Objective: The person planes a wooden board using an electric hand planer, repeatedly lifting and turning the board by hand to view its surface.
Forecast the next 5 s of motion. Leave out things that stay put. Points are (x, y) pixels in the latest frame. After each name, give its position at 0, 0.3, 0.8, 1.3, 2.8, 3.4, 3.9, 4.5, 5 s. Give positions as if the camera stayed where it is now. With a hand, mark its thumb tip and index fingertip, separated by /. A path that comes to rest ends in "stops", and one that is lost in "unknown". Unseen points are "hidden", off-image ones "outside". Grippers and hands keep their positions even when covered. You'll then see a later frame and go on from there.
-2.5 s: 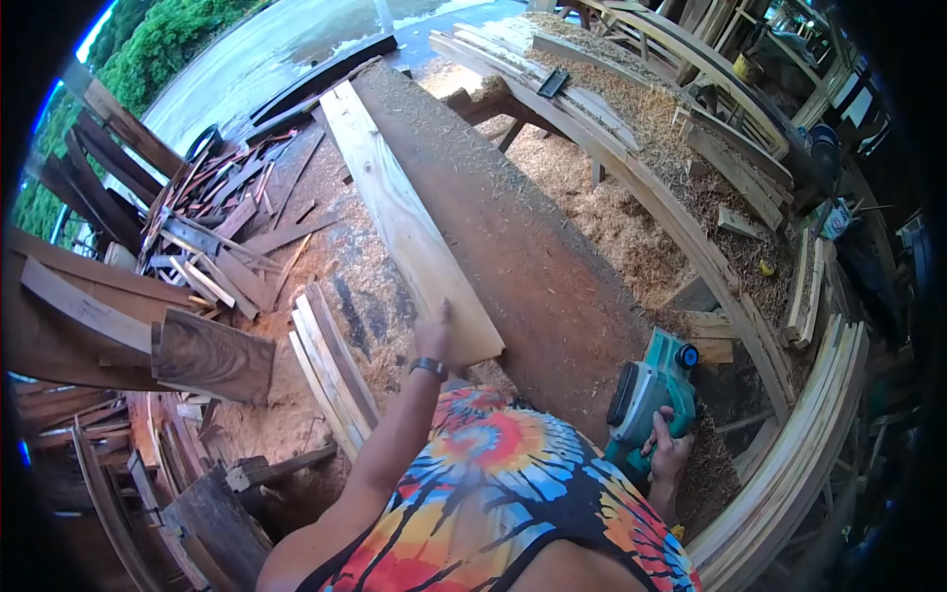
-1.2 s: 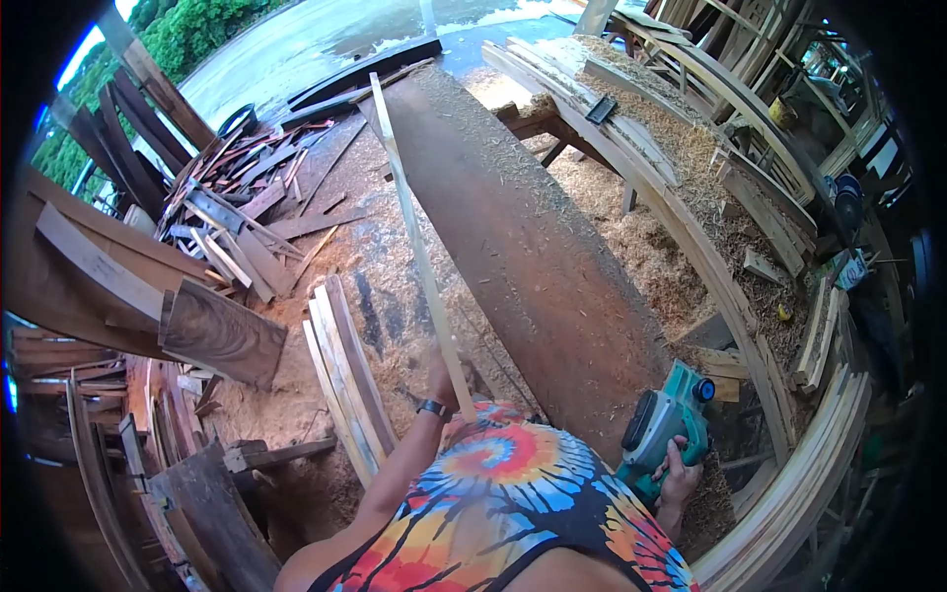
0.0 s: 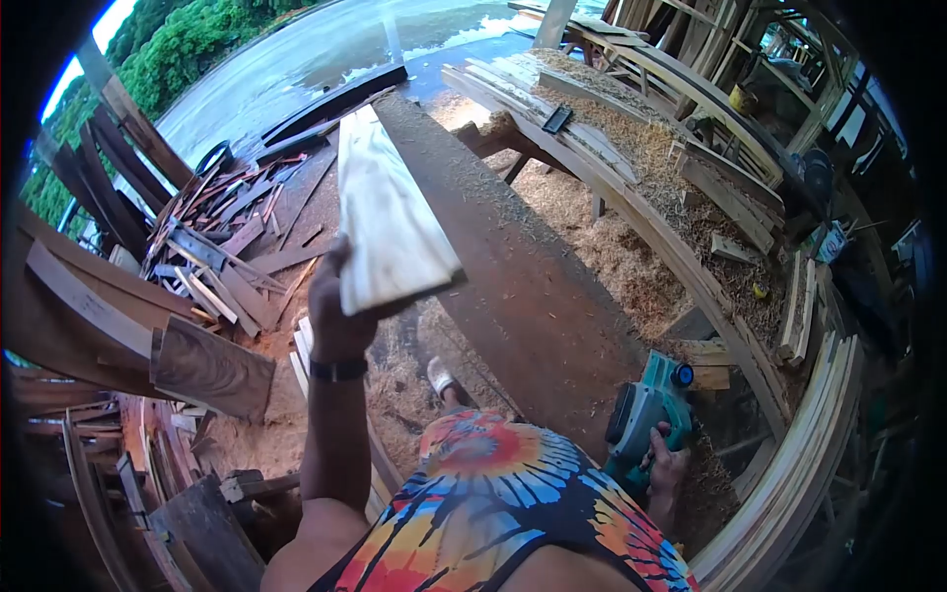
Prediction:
pale wooden board: (385, 210) (372, 176) (367, 170) (375, 167) (409, 128) (410, 126) (362, 154) (361, 151) (394, 192)
left hand: (336, 241)/(374, 231) (308, 203)/(346, 185) (300, 186)/(328, 176) (313, 184)/(336, 168) (314, 151)/(382, 138) (311, 153)/(378, 143) (281, 178)/(329, 158) (283, 179)/(321, 168) (359, 198)/(390, 198)

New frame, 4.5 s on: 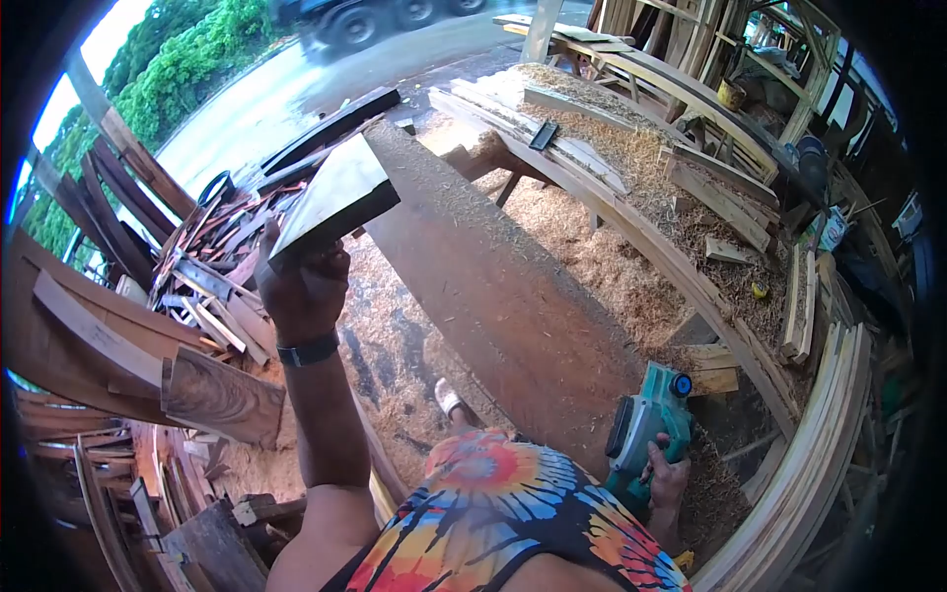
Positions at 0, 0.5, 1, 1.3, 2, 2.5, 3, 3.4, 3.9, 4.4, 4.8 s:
pale wooden board: (340, 192) (376, 228) (383, 256) (367, 213) (352, 192) (351, 190) (349, 188) (349, 185) (411, 277) (377, 232) (355, 193)
left hand: (270, 223)/(303, 212) (343, 237)/(373, 234) (384, 287)/(431, 279) (363, 236)/(402, 229) (366, 201)/(390, 197) (364, 198)/(388, 196) (362, 195)/(390, 191) (363, 192)/(389, 190) (417, 324)/(441, 330) (333, 241)/(365, 229) (330, 226)/(329, 204)

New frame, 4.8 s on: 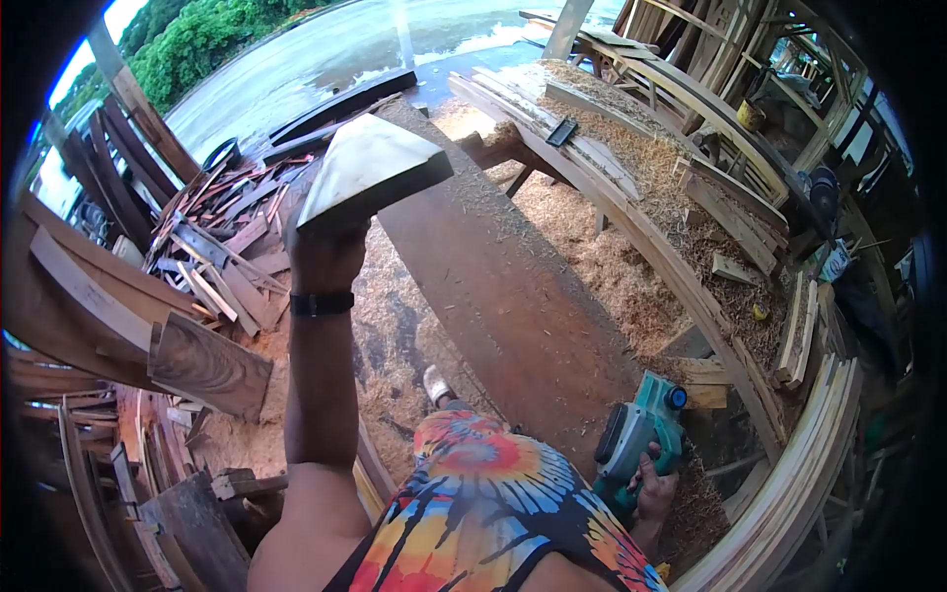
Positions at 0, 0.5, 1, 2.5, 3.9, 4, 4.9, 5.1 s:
pale wooden board: (370, 167) (371, 162) (347, 173) (429, 248) stops
teal electric hand planer: (639, 437) (639, 436) (640, 437) (557, 386) (434, 233) (424, 220) (364, 135) (363, 126)
black power cord: hidden hidden hidden hidden (464, 366) (455, 350) (407, 221) (396, 193)
left hand: (341, 199)/(341, 176) (336, 181)/(331, 169) (334, 200)/(325, 191) (455, 384)/(460, 391) (419, 349)/(408, 351) (413, 334)/(402, 338) (360, 234)/(355, 239) (363, 225)/(357, 230)
right hand: (643, 456)/(650, 445) (644, 456)/(649, 445) (643, 456)/(650, 444) (601, 400)/(580, 410) (442, 232)/(461, 260) (430, 217)/(451, 245) (359, 109)/(375, 130) (356, 92)/(366, 111)

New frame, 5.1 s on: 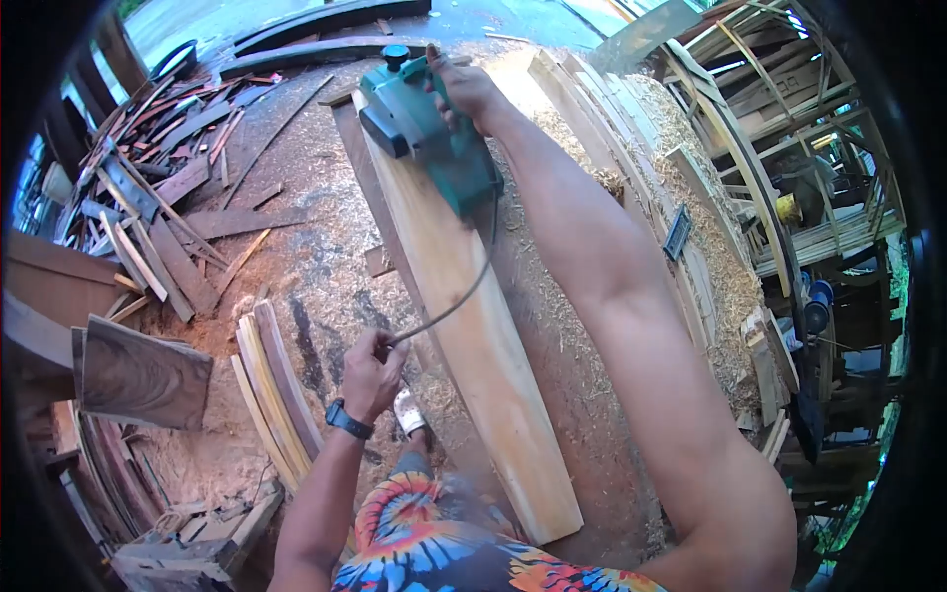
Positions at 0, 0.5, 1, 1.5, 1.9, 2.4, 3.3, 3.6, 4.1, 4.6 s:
pale wooden board: (466, 311) (466, 311) (466, 311) (466, 311) (466, 311) (466, 311) (466, 311) (466, 311) (460, 347) (394, 281)
teal electric hand planer: (422, 126) (552, 398) (577, 540) (551, 486) (497, 353) (414, 173) (565, 430) (629, 548) (640, 563) (642, 567)
black power cord: (466, 293) (474, 480) (476, 483) (478, 487) (480, 490) (435, 404) (493, 507) hidden hidden hidden
left hand: (404, 344)/(393, 347) (397, 486)/(388, 478) (433, 520)/(424, 511) (406, 491)/(396, 484) (368, 437)/(363, 435) (356, 378)/(342, 387) (406, 486)/(399, 480) (531, 534)/(517, 531) outside/(549, 577) outside
right hand: (429, 52)/(432, 94) (600, 415)/(572, 415) (583, 591)/(588, 567) (561, 548)/(567, 520) (502, 424)/(518, 408) (402, 171)/(425, 194) (584, 474)/(581, 443) (657, 566)/(638, 549) (662, 573)/(645, 565) (658, 574)/(644, 566)

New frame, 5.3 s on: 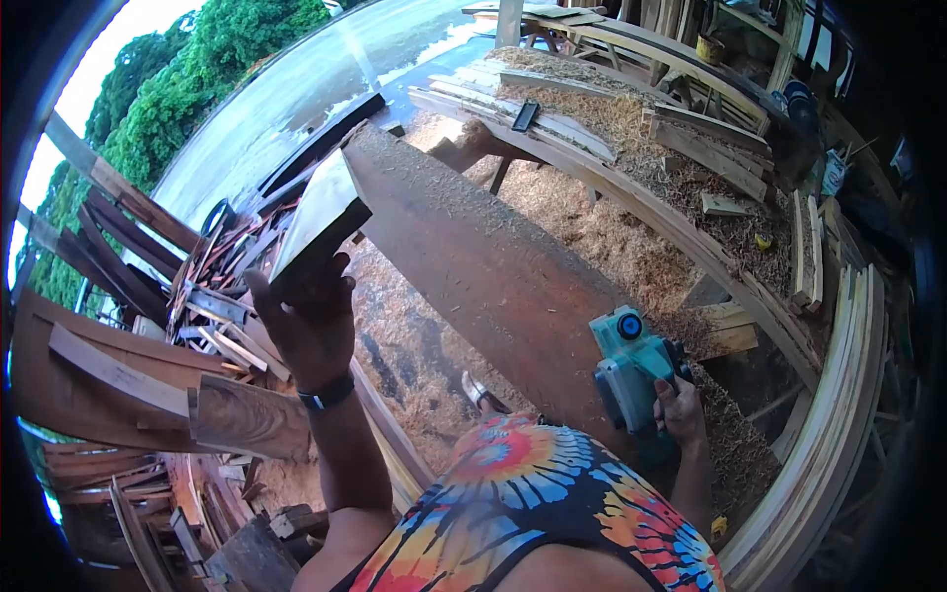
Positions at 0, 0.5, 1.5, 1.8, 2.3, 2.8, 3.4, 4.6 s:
pale wooden board: (323, 212) (326, 212) (337, 203) (344, 199) (359, 181) (375, 165) (381, 158) (412, 250)
teal electric hand planer: (639, 376) (639, 376) (636, 377) (635, 378) (633, 379) (631, 380) (633, 382) (613, 379)
left hand: (243, 280)/(302, 243) (245, 275)/(303, 241) (252, 265)/(308, 231) (251, 259)/(312, 231) (254, 246)/(320, 216) (254, 241)/(323, 205) (265, 227)/(325, 184) (466, 364)/(490, 383)
right hand: (658, 379)/(653, 389) (658, 378)/(653, 390) (658, 380)/(654, 391) (659, 379)/(654, 394) (659, 378)/(655, 391) (660, 379)/(652, 386) (661, 378)/(652, 382) (648, 375)/(635, 385)

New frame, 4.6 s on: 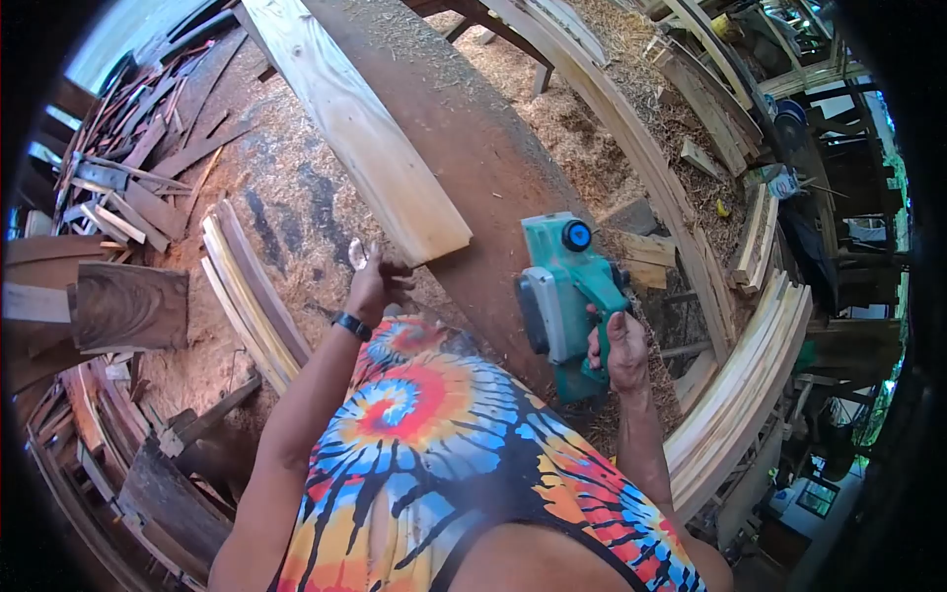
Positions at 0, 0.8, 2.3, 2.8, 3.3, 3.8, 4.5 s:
teal electric hand planer: (571, 300) (465, 240) (347, 85) (309, 43) (285, 11) outside outside
black power cord: hidden hidden (419, 263) (363, 174) (345, 119) (314, 65) (308, 138)
left hand: (378, 241)/(402, 267) (475, 379)/(477, 366) (366, 267)/(361, 267) (314, 139)/(305, 137) (311, 105)/(295, 105) (313, 108)/(296, 112) (267, 194)/(265, 211)
right hand: (621, 310)/(589, 310) (496, 278)/(502, 286) (345, 74)/(374, 100) (301, 23)/(331, 51) outside/(294, 4) outside outside

